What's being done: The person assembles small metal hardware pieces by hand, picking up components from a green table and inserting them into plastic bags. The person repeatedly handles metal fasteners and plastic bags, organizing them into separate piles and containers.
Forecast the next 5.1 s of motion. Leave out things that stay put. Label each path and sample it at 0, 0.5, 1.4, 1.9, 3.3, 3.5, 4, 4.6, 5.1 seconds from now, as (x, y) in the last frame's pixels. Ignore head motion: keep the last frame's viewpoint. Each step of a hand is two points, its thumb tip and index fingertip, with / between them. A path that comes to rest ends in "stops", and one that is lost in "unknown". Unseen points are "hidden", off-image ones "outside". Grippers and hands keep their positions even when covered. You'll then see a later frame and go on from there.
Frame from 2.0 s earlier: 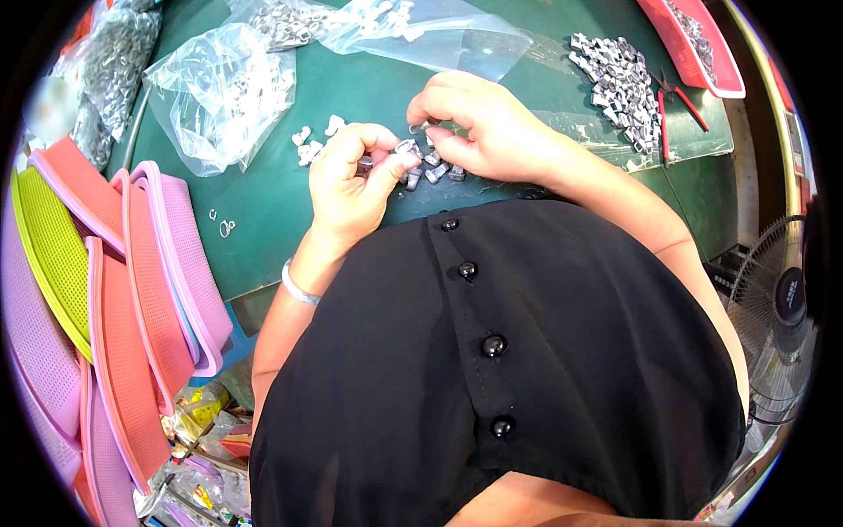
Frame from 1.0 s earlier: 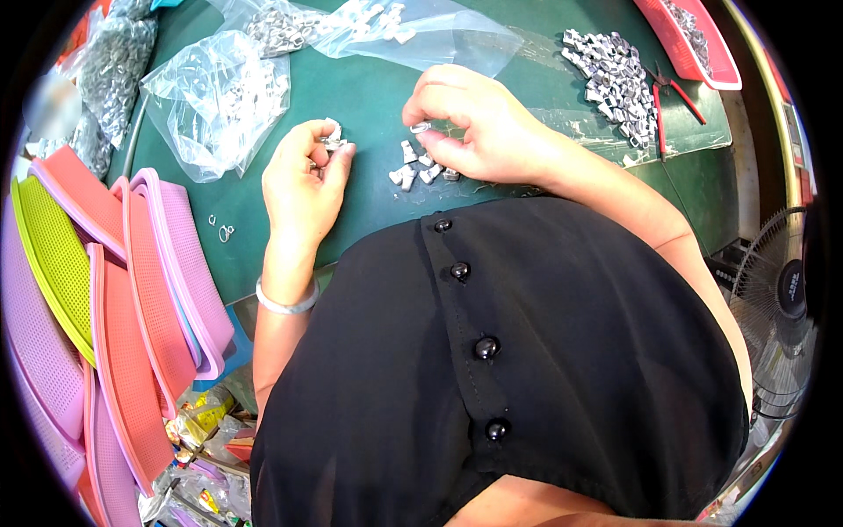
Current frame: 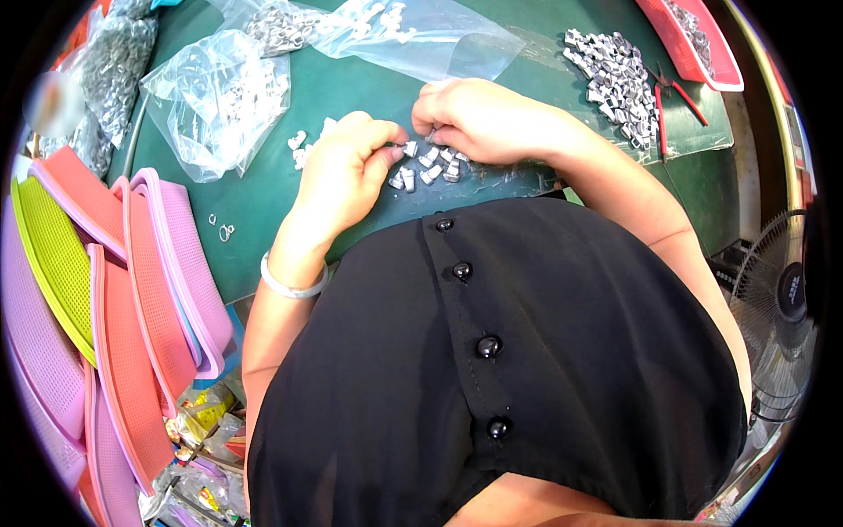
small silver metal clasp: (432, 136) (416, 125) (411, 136) (465, 129) hidden hidden hidden hidden hidden
small silver metal clasp: (398, 149) (383, 128) (395, 140) (432, 158) hidden hidden hidden hidden hidden
small silver metal clasp: hidden hidden hidden hidden hidden hidden (430, 155) (438, 130) (430, 123)
left hand: (397, 153)/(401, 142) (380, 134)/(384, 123) (390, 134)/(407, 116) (433, 122)/(456, 129) (441, 55)/(463, 51) (420, 140)/(428, 123) (436, 164)/(435, 136) (437, 143)/(428, 134) (435, 134)/(426, 131)
right hand: (439, 137)/(427, 128) (431, 132)/(422, 118) (428, 135)/(421, 125) (475, 128)/(472, 121) (493, 115)/(475, 98) (479, 157)/(458, 133) (474, 150)/(459, 129) (470, 133)/(451, 112) (464, 138)/(452, 123)

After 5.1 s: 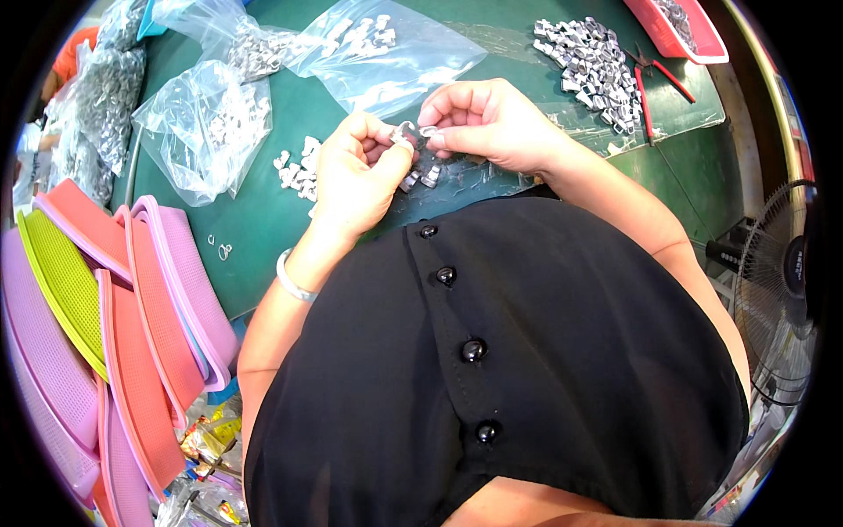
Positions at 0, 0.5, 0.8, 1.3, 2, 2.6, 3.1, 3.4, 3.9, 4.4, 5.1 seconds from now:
small silver metal clasp: (402, 132) (410, 150) (410, 155) (412, 153) (334, 151) hidden hidden hidden hidden hidden hidden
small silver metal clasp: hidden hidden hidden hidden (383, 188) (391, 190) (386, 169) (395, 161) (400, 164) (395, 158) (389, 149)
small silver metal clasp: hidden hidden hidden hidden (405, 164) (411, 160) (428, 162) (413, 139) (406, 149) stops
left hand: (408, 142)/(399, 140) (412, 161)/(399, 151) (413, 163)/(401, 153) (415, 162)/(404, 155) (329, 159)/(326, 149) (383, 202)/(393, 178) (383, 174)/(383, 158) (381, 159)/(392, 160) (386, 144)/(404, 159) (385, 138)/(398, 159) (407, 157)/(392, 125)
right hand: (437, 142)/(424, 129) (443, 146)/(434, 134) (444, 145)/(435, 133) (443, 147)/(435, 136) (424, 142)/(402, 136) (424, 157)/(413, 149) (441, 164)/(439, 155) (429, 144)/(411, 138) (419, 157)/(392, 137) (416, 162)/(397, 138) (417, 158)/(410, 145)

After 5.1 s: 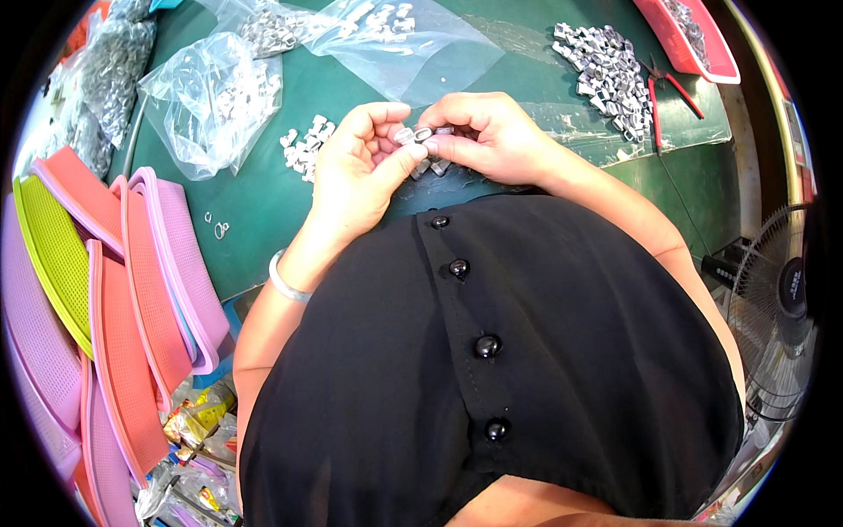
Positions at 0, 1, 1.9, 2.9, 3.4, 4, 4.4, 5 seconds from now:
small silver metal clasp: (403, 134) (368, 134) (377, 127) (400, 126) (402, 126) (410, 122) (447, 85) (434, 59)
small silver metal clasp: (423, 133) (398, 142) hidden hidden hidden hidden hidden hidden
left hand: (421, 144)/(407, 110) (385, 146)/(360, 98) (376, 138)/(372, 114) (394, 142)/(375, 96) (396, 143)/(379, 102) (399, 138)/(393, 120) (395, 145)/(386, 128) (406, 178)/(408, 159)
right hand: (430, 146)/(423, 133) (407, 150)/(400, 135) (404, 136)/(401, 130) (422, 132)/(415, 117) (423, 133)/(419, 117) (428, 128)/(424, 112) (460, 89)/(459, 74) (450, 175)/(438, 158)

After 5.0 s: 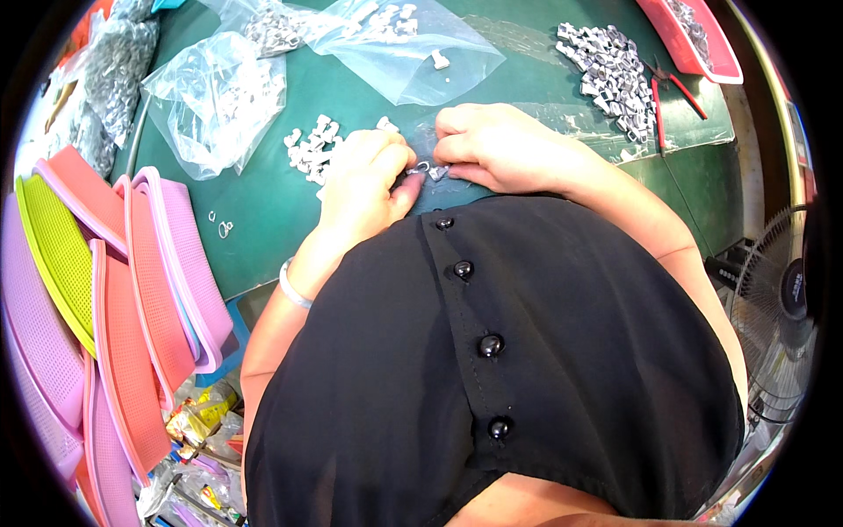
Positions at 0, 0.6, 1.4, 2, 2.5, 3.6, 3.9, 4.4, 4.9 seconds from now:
small silver metal clasp: (418, 169) (403, 150) (421, 142) (426, 127) (429, 127) (414, 133) (422, 134) (425, 128) (427, 129)
small silver metal clasp: (437, 173) (447, 128) (444, 131) (439, 129) hidden hidden hidden hidden hidden
left hand: (411, 178)/(412, 159) (409, 158)/(410, 138) (423, 151)/(421, 135) (417, 129)/(424, 121) (415, 128)/(426, 130) (399, 123)/(421, 110) (403, 127)/(426, 109) (409, 127)/(434, 114) (408, 126)/(437, 120)
right hand: (454, 175)/(442, 158) (452, 127)/(447, 123) (448, 128)/(442, 130) (444, 127)/(437, 128) (444, 121)/(439, 126) (458, 86)/(451, 64) (444, 138)/(441, 123) (442, 130)/(443, 125) (444, 128)/(447, 132)

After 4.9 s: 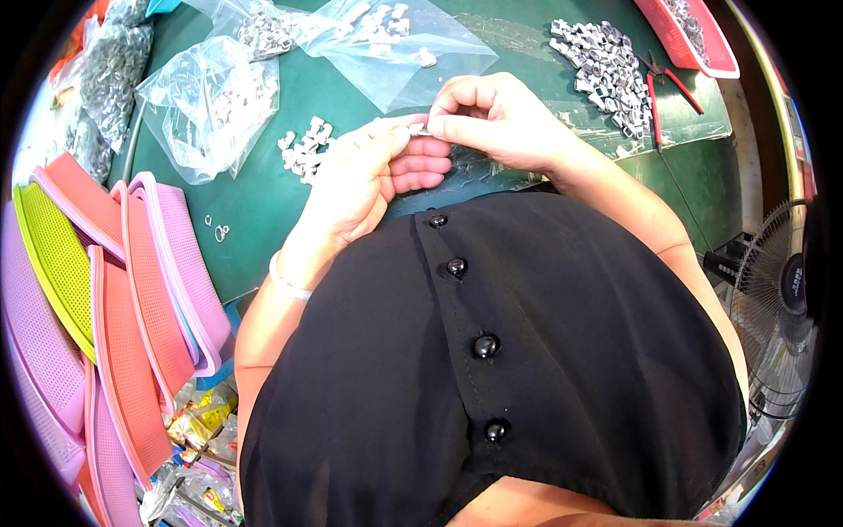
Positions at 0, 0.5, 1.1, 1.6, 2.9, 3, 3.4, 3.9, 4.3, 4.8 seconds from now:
clear flat plastic bag with a few metal clasps: (398, 46) (398, 46) (398, 46) (398, 46) outside outside outside stops
handful of silver metal clasps: (304, 149) (304, 149) (304, 149) (304, 149) (304, 149) (304, 149) (324, 160) (345, 156) (337, 152) (353, 144)
left hand: (401, 126)/(429, 120) (409, 140)/(420, 113) (409, 137)/(418, 113) (408, 127)/(416, 116) outside outside (350, 212)/(305, 131) (372, 152)/(355, 122) (353, 140)/(341, 136) (365, 136)/(361, 118)
right hand: (437, 128)/(440, 132) (443, 135)/(439, 125) (441, 129)/(440, 120) (435, 119)/(434, 119) outside outside outside (388, 133)/(371, 126) (373, 126)/(363, 119) (427, 126)/(411, 100)

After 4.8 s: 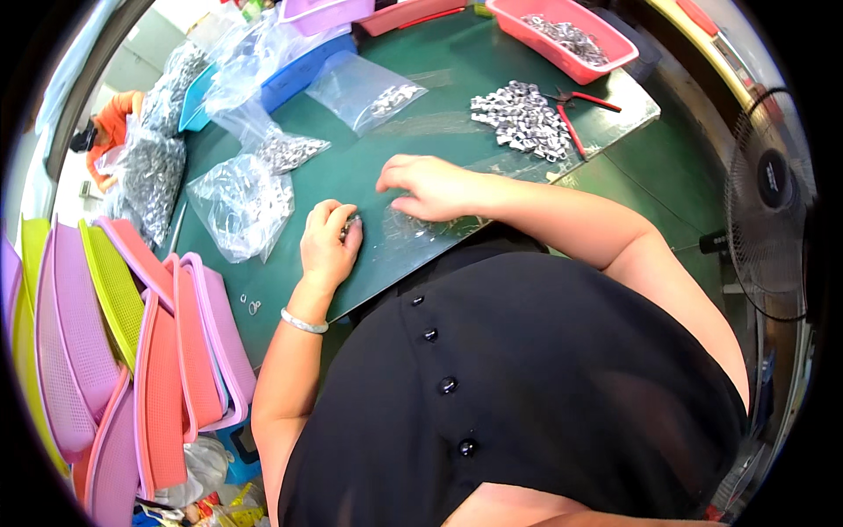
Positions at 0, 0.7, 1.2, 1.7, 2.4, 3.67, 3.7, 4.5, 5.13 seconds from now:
handful of silver metal clasps: (348, 227) hidden hidden hidden hidden (338, 201) (329, 203) (296, 255) hidden
left hand: (358, 224)/(353, 210) (362, 215)/(358, 212) (368, 216)/(365, 211) (370, 228)/(365, 217) (375, 230)/(368, 218) (364, 212)/(340, 194) (357, 215)/(330, 199) (264, 466)/(263, 459) (234, 487)/(231, 477)
right hand: (398, 206)/(383, 190) (507, 147)/(493, 112) (516, 142)/(506, 113) (523, 158)/(515, 129) (536, 153)/(525, 127) (521, 148)/(507, 123) (519, 147)/(505, 123) (313, 255)/(334, 246) (356, 373)/(365, 364)

